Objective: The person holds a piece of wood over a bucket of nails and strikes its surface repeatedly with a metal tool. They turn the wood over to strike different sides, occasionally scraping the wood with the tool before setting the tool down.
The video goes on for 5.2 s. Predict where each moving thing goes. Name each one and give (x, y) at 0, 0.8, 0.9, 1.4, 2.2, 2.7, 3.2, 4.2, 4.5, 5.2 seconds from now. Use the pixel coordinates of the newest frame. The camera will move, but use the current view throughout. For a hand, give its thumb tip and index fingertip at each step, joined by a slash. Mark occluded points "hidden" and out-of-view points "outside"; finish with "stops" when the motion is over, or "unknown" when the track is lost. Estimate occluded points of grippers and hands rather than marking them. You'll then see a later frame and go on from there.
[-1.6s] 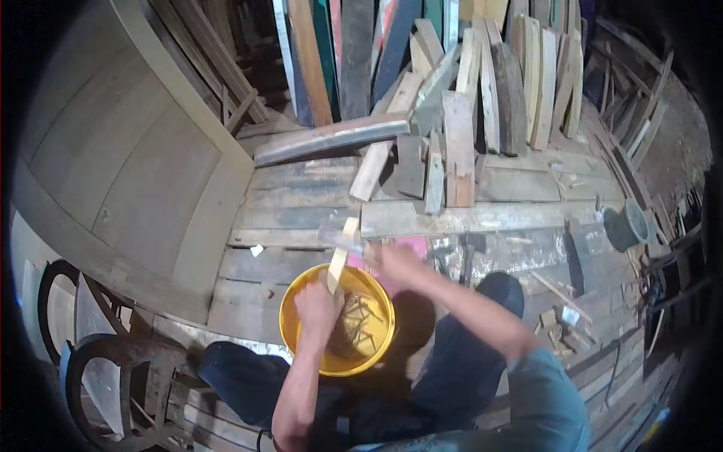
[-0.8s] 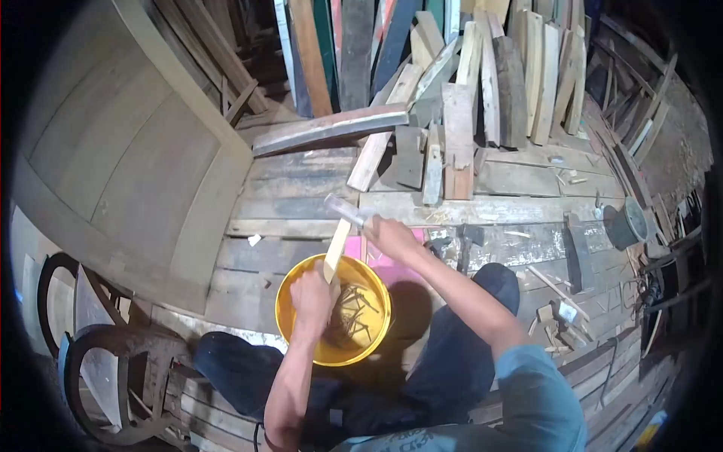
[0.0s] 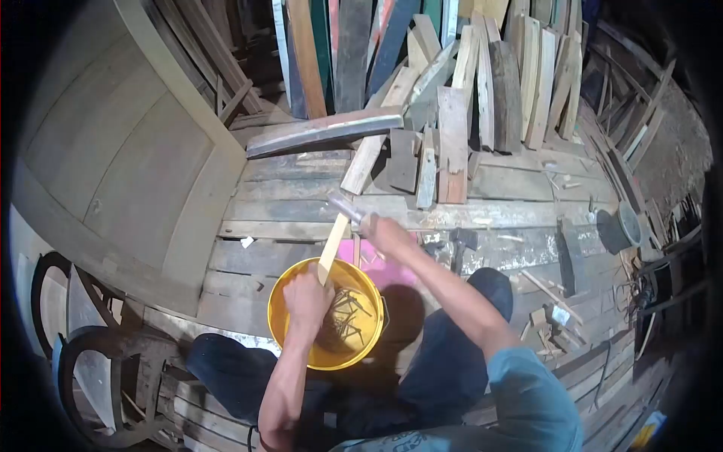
short pale wood strip: (332, 246) (329, 250) (329, 246) (328, 247) (278, 236) (294, 258) (300, 243) (339, 269) (332, 262) (321, 253)
flat gray filing tool: (355, 212) (343, 227) (331, 263) (345, 215) (327, 233) (344, 219) (378, 188) (378, 191) (357, 208) (336, 256)
left hand: (329, 282)/(315, 276) (327, 282)/(313, 275) (327, 282)/(313, 273) (328, 281)/(315, 274) (307, 260)/(305, 263) (255, 250)/(251, 240) (250, 256)/(258, 252) (329, 291)/(331, 286) (324, 283)/(330, 282) (322, 279)/(317, 268)
right hand: (362, 233)/(371, 231) (357, 244)/(366, 240) (355, 270)/(365, 262) (360, 233)/(369, 232) (317, 281)/(321, 259) (350, 263)/(348, 254) (360, 230)/(361, 221) (368, 213)/(366, 214) (364, 238)/(368, 233) (353, 264)/(361, 249)

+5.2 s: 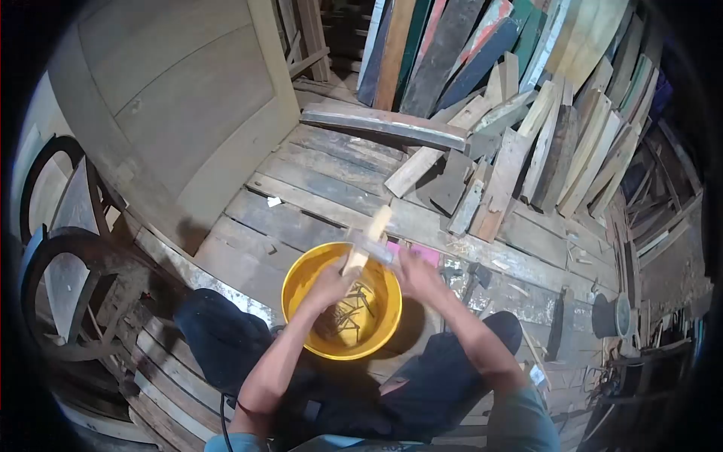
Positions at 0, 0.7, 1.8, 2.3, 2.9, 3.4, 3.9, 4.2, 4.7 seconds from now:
flat gray filing tool: (377, 251) (370, 241) (360, 257) (390, 218) (394, 210) (386, 209) (357, 252) (383, 253) (384, 227)
left hand: (360, 269)/(353, 256) (357, 266)/(351, 253) (349, 271)/(350, 260) (353, 276)/(353, 258) (354, 281)/(348, 276) (352, 280)/(342, 274) (354, 282)/(343, 275) (350, 286)/(339, 271) (355, 281)/(346, 275)
right hand: (392, 265)/(402, 252) (390, 257)/(398, 250) (386, 277)/(389, 272) (404, 241)/(410, 235) (408, 230)/(414, 228) (395, 233)/(403, 230) (384, 260)/(391, 252) (397, 260)/(402, 261) (401, 250)/(413, 241)

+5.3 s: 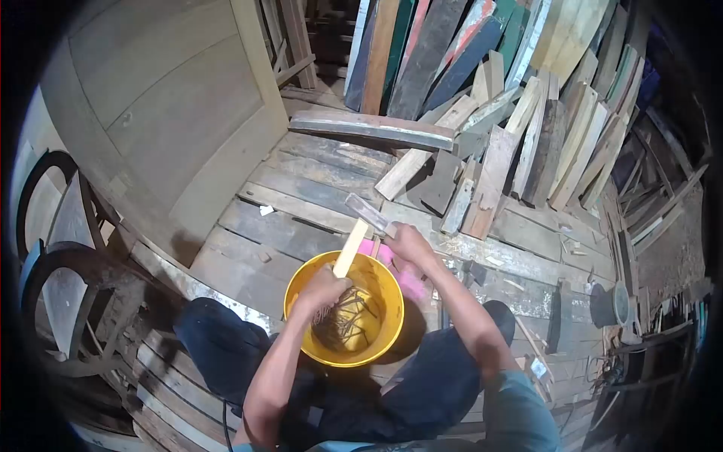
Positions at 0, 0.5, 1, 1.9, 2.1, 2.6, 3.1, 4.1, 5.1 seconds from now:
flat gray filing tool: (371, 215) (373, 222) (378, 219) (362, 259) (374, 229) (373, 235) (367, 257) (368, 263) (384, 223)
right hand: (385, 241)/(395, 233) (386, 247)/(399, 244) (396, 235)/(407, 231) (383, 266)/(393, 255) (391, 251)/(403, 244) (394, 256)/(397, 240) (387, 272)/(397, 260) (392, 274)/(393, 255) (395, 256)/(398, 244)

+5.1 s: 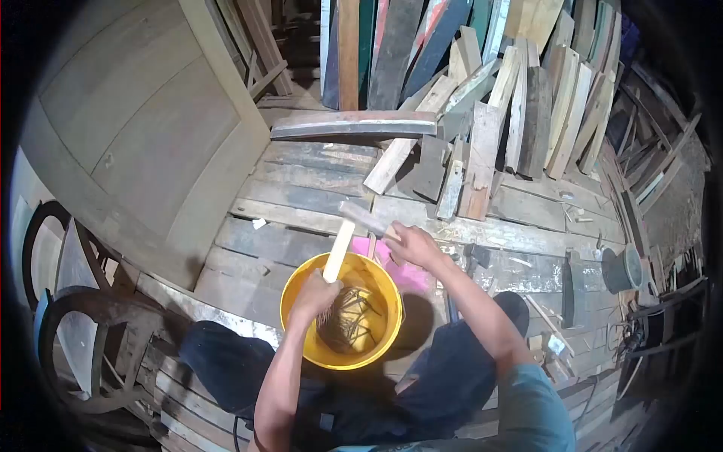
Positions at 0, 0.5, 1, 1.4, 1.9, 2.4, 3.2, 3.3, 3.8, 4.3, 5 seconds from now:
flat gray filing tool: (369, 220) (354, 264) (357, 247) (351, 265) (366, 227) (368, 228) (348, 268) (368, 222) (346, 265) (362, 220) (337, 267)
right hand: (385, 253)/(387, 240) (380, 265)/(387, 252) (381, 263)/(384, 253) (379, 273)/(386, 259) (379, 259)/(383, 243) (384, 256)/(387, 247) (376, 281)/(376, 265) (380, 255)/(382, 243) (373, 282)/(378, 266) (377, 251)/(382, 240) (368, 282)/(372, 272)

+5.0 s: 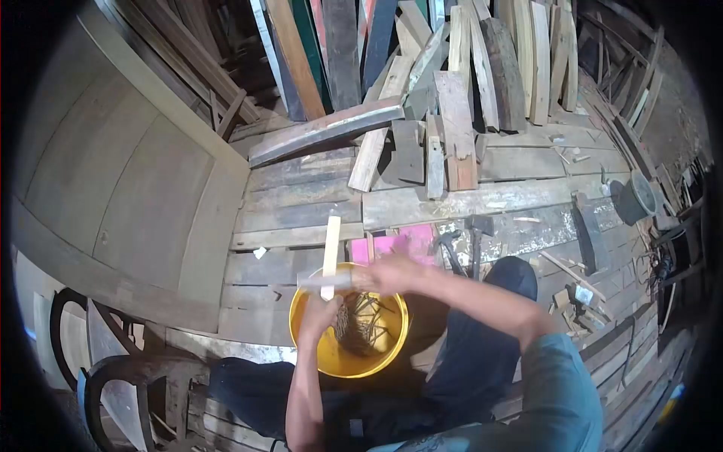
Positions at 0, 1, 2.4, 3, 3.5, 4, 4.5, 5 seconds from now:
flat gray filing tool: (331, 279) (333, 275) (346, 219) (343, 220) (338, 280) (339, 240) (338, 232) (332, 280)
right hand: (364, 286)/(367, 275) (362, 274)/(366, 262) (364, 272)/(367, 261) (364, 246)/(369, 236) (366, 267)/(370, 255) (364, 257)/(367, 247) (362, 257)/(362, 247) (363, 288)/(367, 272)

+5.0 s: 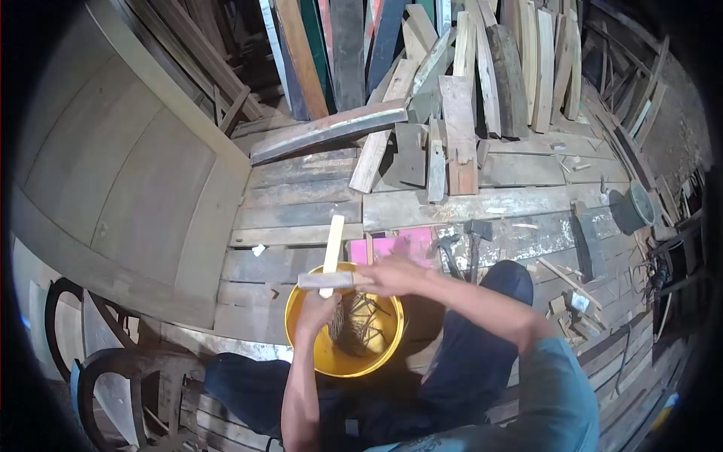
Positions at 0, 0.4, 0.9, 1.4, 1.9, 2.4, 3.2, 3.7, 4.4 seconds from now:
flat gray filing tool: (332, 279) (334, 255) (338, 254) (349, 219) (339, 269) (348, 220) (335, 278) (345, 223) (334, 280)
right hand: (363, 288)/(367, 273) (365, 264)/(369, 251) (363, 264)/(367, 251) (371, 245)/(376, 238) (369, 265)/(374, 254) (368, 258)/(376, 248) (364, 274)/(367, 263) (360, 269)/(366, 260) (365, 291)/(363, 276)

